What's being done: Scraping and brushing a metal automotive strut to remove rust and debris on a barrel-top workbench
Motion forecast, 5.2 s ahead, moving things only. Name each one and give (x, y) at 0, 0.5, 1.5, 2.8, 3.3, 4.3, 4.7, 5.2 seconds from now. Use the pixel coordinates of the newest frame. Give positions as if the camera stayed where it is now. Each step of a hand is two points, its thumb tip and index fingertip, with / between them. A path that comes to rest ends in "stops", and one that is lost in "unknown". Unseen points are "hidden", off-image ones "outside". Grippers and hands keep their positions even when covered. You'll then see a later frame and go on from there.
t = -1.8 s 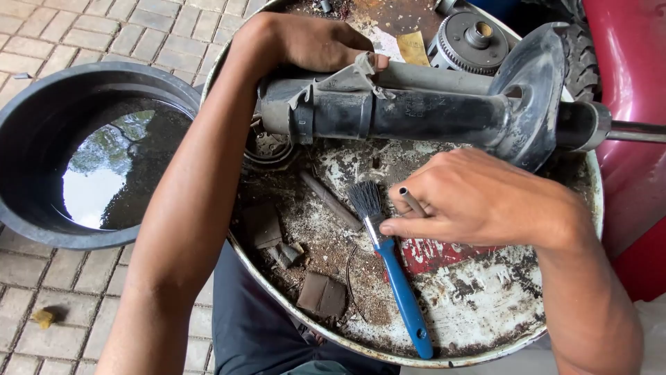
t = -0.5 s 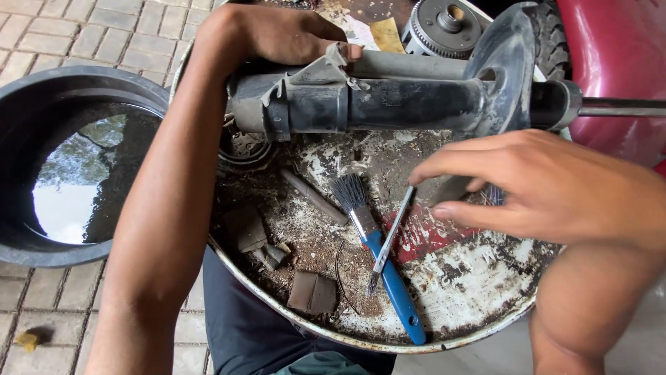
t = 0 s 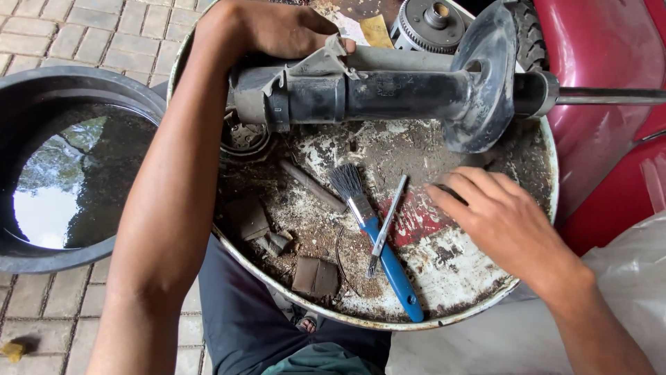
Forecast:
black metal automotive strut: (418, 96) (415, 95) (411, 90) (411, 87) (411, 91) (433, 86) (419, 87) (432, 89)
wooden-handled wire brush: (458, 185) (514, 199) (324, 110) (321, 54) (318, 95) (318, 112) (314, 103) (307, 131)
left hand: (347, 45)/(342, 46) (343, 42)/(336, 44) (349, 45)/(338, 39) (350, 48)/(339, 51) (350, 48)/(351, 50) (358, 38)/(349, 51) stops
right hand: (480, 212)/(433, 189) (605, 215)/(622, 154) (338, 110)/(346, 70) (328, 68)/(338, 4) (334, 103)/(334, 53) (314, 138)/(308, 112) (308, 130)/(311, 94) (289, 154)/(309, 107)

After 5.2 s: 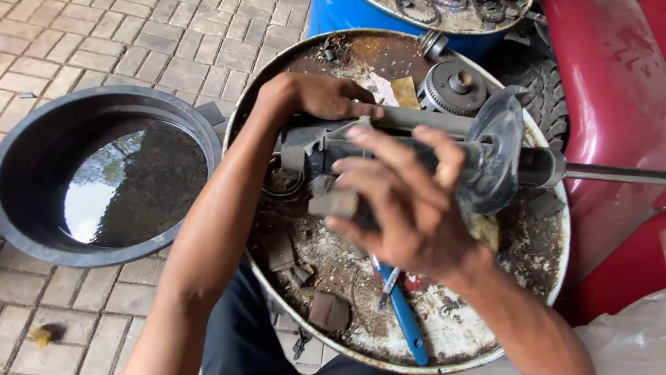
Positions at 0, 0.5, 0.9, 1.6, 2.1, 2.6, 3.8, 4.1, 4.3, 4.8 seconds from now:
black metal automotive strut: (447, 158) (427, 155) (426, 154) (434, 155) (418, 157) (425, 159) (421, 158) stops
wooden-handled wire brush: (338, 204) (367, 183) (372, 187) (343, 179) (381, 189) (375, 214) (362, 208) stops
right hand: (321, 219)/(341, 182) (366, 197)/(378, 163) (356, 203)/(373, 166) (342, 200)/(353, 162) (390, 213)/(409, 179) (416, 229)/(415, 223) (373, 224)/(396, 211) (381, 223)/(404, 216) (375, 226)/(399, 215) (371, 226)/(403, 222)

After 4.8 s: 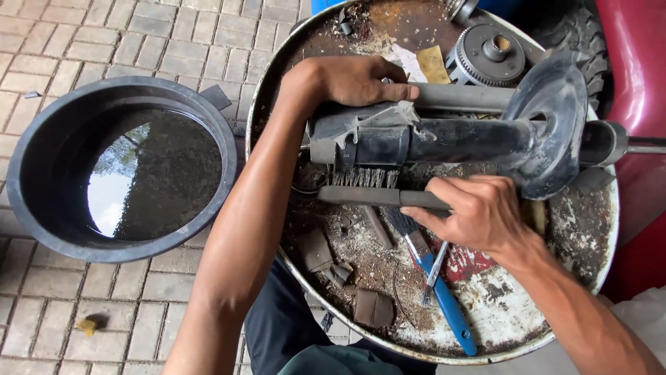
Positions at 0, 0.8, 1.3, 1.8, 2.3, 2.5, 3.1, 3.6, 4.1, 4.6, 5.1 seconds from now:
black metal automotive strut: (460, 141) (462, 138) (467, 138) (467, 140) (467, 139) (465, 139) (472, 135) (469, 138) (469, 137) (434, 144) (467, 134)
wooden-handled wire brush: (395, 197) (394, 196) (396, 204) (397, 200) (396, 201) (389, 221) (384, 235) (388, 221) (403, 217) (472, 113) (353, 179)
left hand: (421, 93)/(408, 85) (422, 93)/(408, 90) (424, 95)/(406, 90) (424, 93)/(411, 88) (426, 89)/(409, 91) (423, 88)/(404, 92) (425, 88)/(409, 84) (434, 91)/(415, 86) (424, 88)/(405, 86) (362, 78)/(386, 82) (432, 89)/(414, 96)
right hand: (408, 215)/(441, 207) (414, 212)/(440, 206) (413, 220)/(436, 213) (412, 219)/(441, 214) (416, 217)/(431, 205) (414, 232)/(419, 214) (413, 243)/(415, 227) (416, 249)/(415, 222) (434, 245)/(436, 218) (559, 176)/(604, 130) (386, 166)/(388, 176)

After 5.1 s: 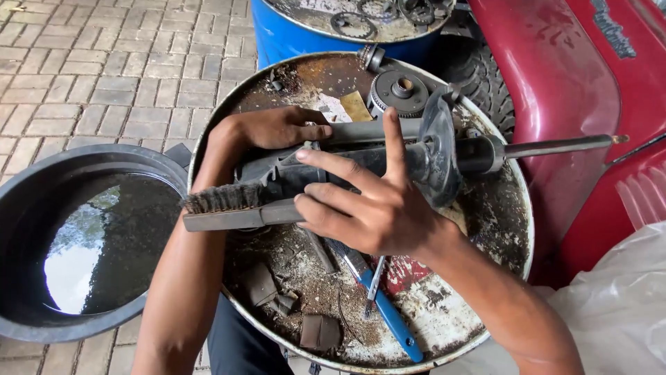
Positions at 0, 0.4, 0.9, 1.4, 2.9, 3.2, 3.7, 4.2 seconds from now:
wooden-handled wire brush: (265, 214) (264, 213) (266, 217) (266, 223) (272, 227) stops
right hand: (294, 198)/(296, 207) (295, 222)/(293, 202) (312, 219)/(305, 208) (315, 224)/(308, 217) (313, 226)/(307, 231) (301, 225)/(303, 228) (294, 228)/(300, 230) (295, 228)/(301, 231)

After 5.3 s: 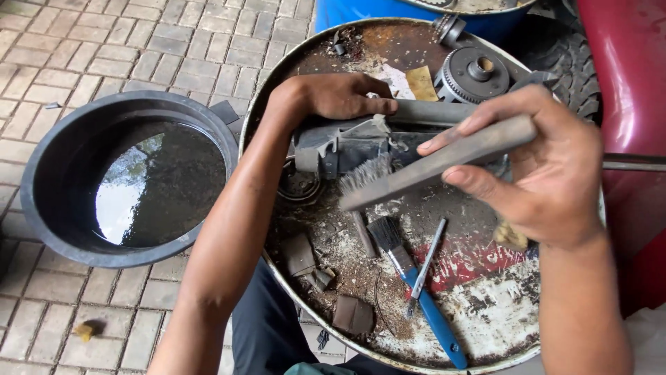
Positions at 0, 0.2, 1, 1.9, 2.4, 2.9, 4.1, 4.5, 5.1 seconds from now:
black metal automotive strut: (432, 146) (442, 150) (430, 147) (437, 145) (439, 147) (443, 149) (461, 150) (427, 136) (443, 149)
wooden-handled wire brush: (437, 165) (382, 190) (368, 195) (373, 150) (384, 160) (383, 162) (326, 165) (345, 128) (327, 127)
left hand: (397, 108)/(394, 104) (398, 107)/(393, 104) (394, 107)/(393, 106) (396, 105)/(396, 100) (386, 85)/(371, 96) (362, 105)/(370, 104) (369, 100)/(368, 91) (366, 95)/(370, 79) (363, 100)/(372, 79)
right hand: (444, 177)/(463, 131) (381, 210)/(389, 177) (349, 219)/(368, 171) (377, 160)/(390, 114) (395, 161)/(411, 122) (391, 160)/(404, 115) (319, 172)/(327, 110) (329, 139)/(341, 73) (319, 133)/(326, 59)

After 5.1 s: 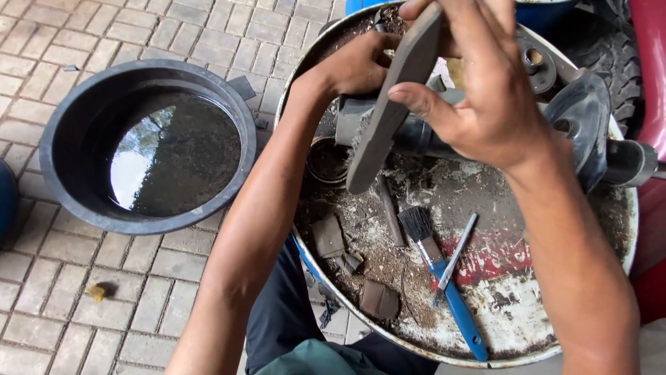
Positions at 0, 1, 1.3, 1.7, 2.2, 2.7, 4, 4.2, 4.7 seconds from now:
wooden-handled wire brush: (393, 99) (374, 130) (380, 126) (414, 104) (400, 127) (408, 117) (511, 171) (481, 184) (474, 187)
left hand: (406, 79)/(416, 57) (406, 61)/(410, 60) (417, 56)/(412, 66) (416, 65)/(408, 68) (414, 65)/(409, 68) (414, 62)/(411, 65) (410, 63)/(407, 69) (409, 73)/(405, 72) (423, 62)/(411, 66)
right hand: (389, 104)/(398, 27) (370, 136)/(389, 60) (373, 141)/(393, 66) (414, 112)/(447, 39) (411, 132)/(437, 59) (414, 124)/(444, 49) (515, 184)/(553, 147) (474, 193)/(518, 155) (479, 210)/(505, 170)

